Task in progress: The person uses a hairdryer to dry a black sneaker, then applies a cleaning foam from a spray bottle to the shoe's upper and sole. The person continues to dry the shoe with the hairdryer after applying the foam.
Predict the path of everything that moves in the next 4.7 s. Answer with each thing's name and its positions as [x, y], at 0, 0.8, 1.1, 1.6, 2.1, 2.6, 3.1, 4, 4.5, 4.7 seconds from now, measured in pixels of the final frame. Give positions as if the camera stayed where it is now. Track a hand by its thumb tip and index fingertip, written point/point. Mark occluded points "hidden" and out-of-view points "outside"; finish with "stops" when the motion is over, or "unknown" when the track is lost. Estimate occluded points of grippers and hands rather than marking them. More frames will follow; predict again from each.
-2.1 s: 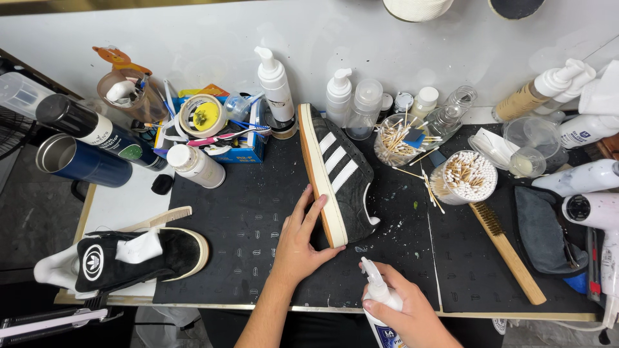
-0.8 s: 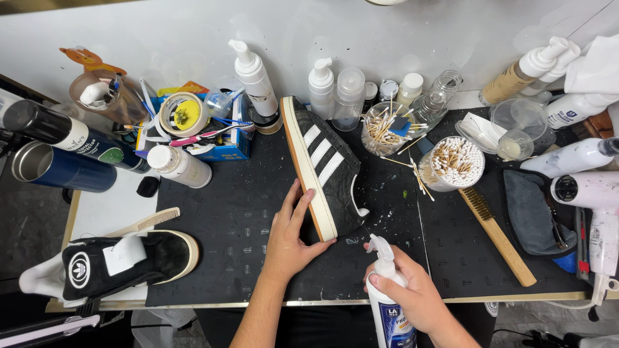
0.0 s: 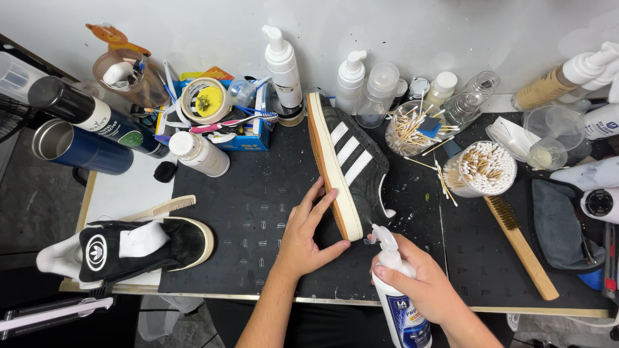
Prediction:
white spray bottle with blue label: [402, 300] [419, 303] [420, 302] [420, 313] [425, 303] [418, 293] [417, 292] [403, 293] [415, 292] [421, 296]
left hand: [350, 246]/[335, 190] [350, 247]/[336, 192] [351, 247]/[337, 192] [352, 244]/[337, 190] [352, 246]/[338, 192] [352, 248]/[337, 193] [350, 249]/[337, 194] [349, 249]/[323, 187] [322, 226]/[316, 174] [309, 178]/[332, 131]
right hand: [379, 268]/[370, 239] [395, 273]/[387, 242] [397, 275]/[387, 245] [387, 291]/[380, 257] [405, 274]/[393, 244] [401, 262]/[389, 235] [398, 261]/[388, 234] [382, 265]/[373, 234] [400, 264]/[389, 227] [409, 266]/[395, 230]

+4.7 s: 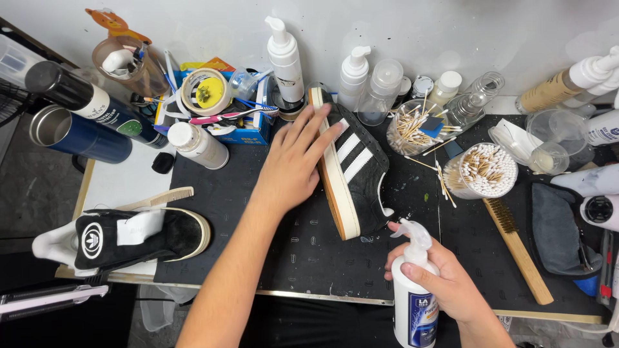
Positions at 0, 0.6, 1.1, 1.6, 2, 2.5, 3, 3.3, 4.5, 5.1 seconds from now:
black sneaker with white stripes: [348, 162] [352, 157] [343, 165] [328, 172] [330, 181] [323, 185] [326, 184] [323, 185] [339, 166] [339, 166]
white spray bottle with blue label: [415, 293] [451, 288] [438, 297] [391, 296] [379, 300] [372, 300] [360, 299] [354, 300] [491, 257] [511, 244]
clear capped foam pump bottle: [380, 92] [380, 92] [380, 92] [380, 92] [380, 92] [380, 92] [380, 92] [380, 92] [416, 92] [424, 73]
left hand: [311, 171]/[336, 125] [404, 220]/[363, 166] [353, 223]/[312, 170] [336, 241]/[286, 202] [313, 242]/[274, 203] [305, 247]/[262, 210] [305, 247]/[265, 209] [306, 249]/[262, 208] [409, 120]/[408, 53] [435, 94]/[424, 27]
right hand: [405, 263]/[394, 227] [452, 254]/[446, 219] [427, 273]/[416, 233] [363, 276]/[358, 240] [351, 281]/[347, 245] [344, 281]/[341, 246] [329, 283]/[328, 249] [321, 288]/[321, 251] [490, 250]/[514, 206] [509, 249]/[552, 208]

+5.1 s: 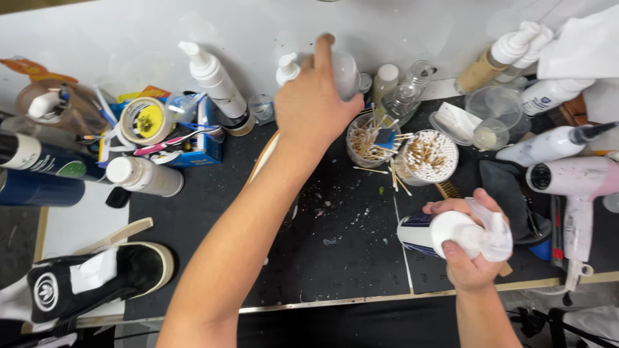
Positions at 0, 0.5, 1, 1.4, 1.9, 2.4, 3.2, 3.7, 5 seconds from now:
black sneaker with white stripes: [271, 184] [271, 184] [271, 184] [271, 184] [293, 190] [273, 197] stops
white spray bottle with blue label: [448, 235] [453, 231] [457, 229] [470, 234] [387, 275] [339, 299] [343, 303] [320, 310] [314, 303]
clear capped foam pump bottle: [343, 77] [481, 55] [466, 58] [464, 78] stops
left hand: [356, 97]/[327, 35] [494, 81]/[483, 23] [469, 81]/[477, 30] [435, 151]/[424, 145] [287, 260]/[236, 215] [277, 258]/[222, 234] [278, 260]/[222, 236] stops
right hand: [445, 241]/[480, 193] [444, 242]/[476, 191] [443, 247]/[474, 191] [466, 251]/[500, 191] [373, 307]/[372, 227] [312, 296]/[306, 243] [319, 296]/[311, 253] [295, 302]/[287, 260] [292, 278]/[284, 247]

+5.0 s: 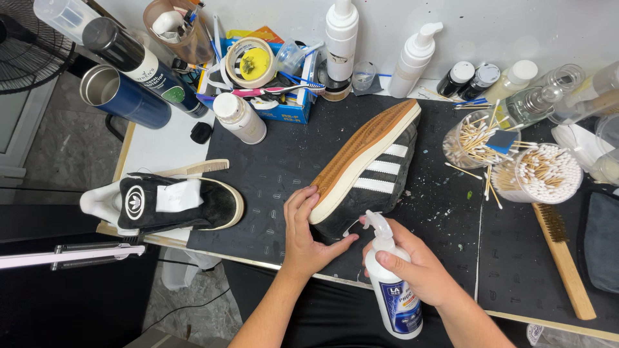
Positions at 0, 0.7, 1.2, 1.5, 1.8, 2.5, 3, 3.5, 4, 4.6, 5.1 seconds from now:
white spray bottle with blue label: [394, 284] [398, 288] [413, 282] [412, 284] [407, 284] [422, 291] [433, 289] [417, 291] [446, 257] [446, 255] [458, 258]
left hand: [356, 237]/[316, 194] [357, 236]/[316, 194] [356, 236]/[317, 194] [356, 237]/[316, 195] [355, 237]/[315, 195] [354, 235]/[313, 193] [350, 231]/[307, 186] [338, 225]/[296, 179] [328, 224]/[295, 181] stops
right hand: [380, 254]/[364, 222] [376, 258]/[361, 231] [397, 245]/[382, 218] [394, 248]/[377, 220] [388, 250]/[372, 222] [399, 259]/[385, 231] [414, 253]/[396, 227] [401, 267]/[384, 232] [427, 264]/[408, 218] [400, 252]/[399, 218] [406, 236]/[409, 208]

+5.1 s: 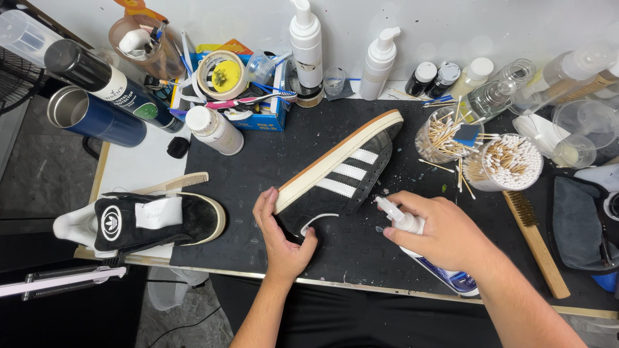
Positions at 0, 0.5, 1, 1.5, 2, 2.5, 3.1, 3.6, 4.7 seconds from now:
white spray bottle with blue label: [432, 251] [432, 255] [435, 250] [438, 245] [440, 246] [439, 242] [437, 231] [429, 220] [427, 222]
right hand: [383, 234]/[385, 206] [386, 232]/[381, 210] [389, 226]/[387, 196] [398, 215]/[393, 196] [397, 215]/[394, 196] [403, 204]/[399, 187] [407, 188]/[401, 173] [400, 179]/[396, 165] [396, 183]/[390, 168]

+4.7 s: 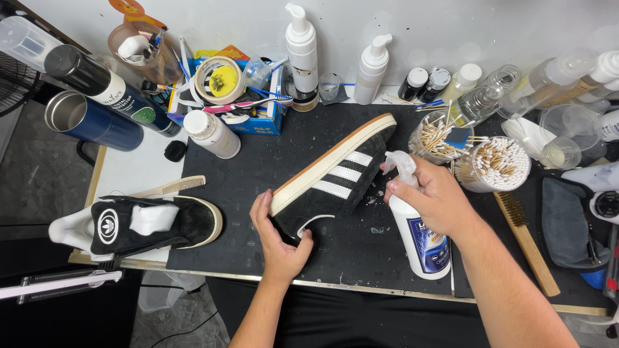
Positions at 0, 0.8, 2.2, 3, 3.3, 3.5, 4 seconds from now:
white spray bottle with blue label: [421, 223] [429, 226] [421, 218] [427, 243] [431, 256] [429, 256] [424, 253]
left hand: [305, 230]/[268, 192] [306, 230]/[270, 192] [307, 231]/[272, 193] [309, 232]/[274, 196] [311, 231]/[277, 196] [312, 232]/[282, 202] [313, 233]/[284, 205]
right hand: [391, 185]/[385, 171] [397, 185]/[391, 176] [397, 174]/[392, 166] [401, 216]/[394, 194] [406, 224]/[394, 198] [404, 224]/[390, 202] [392, 223]/[384, 202]

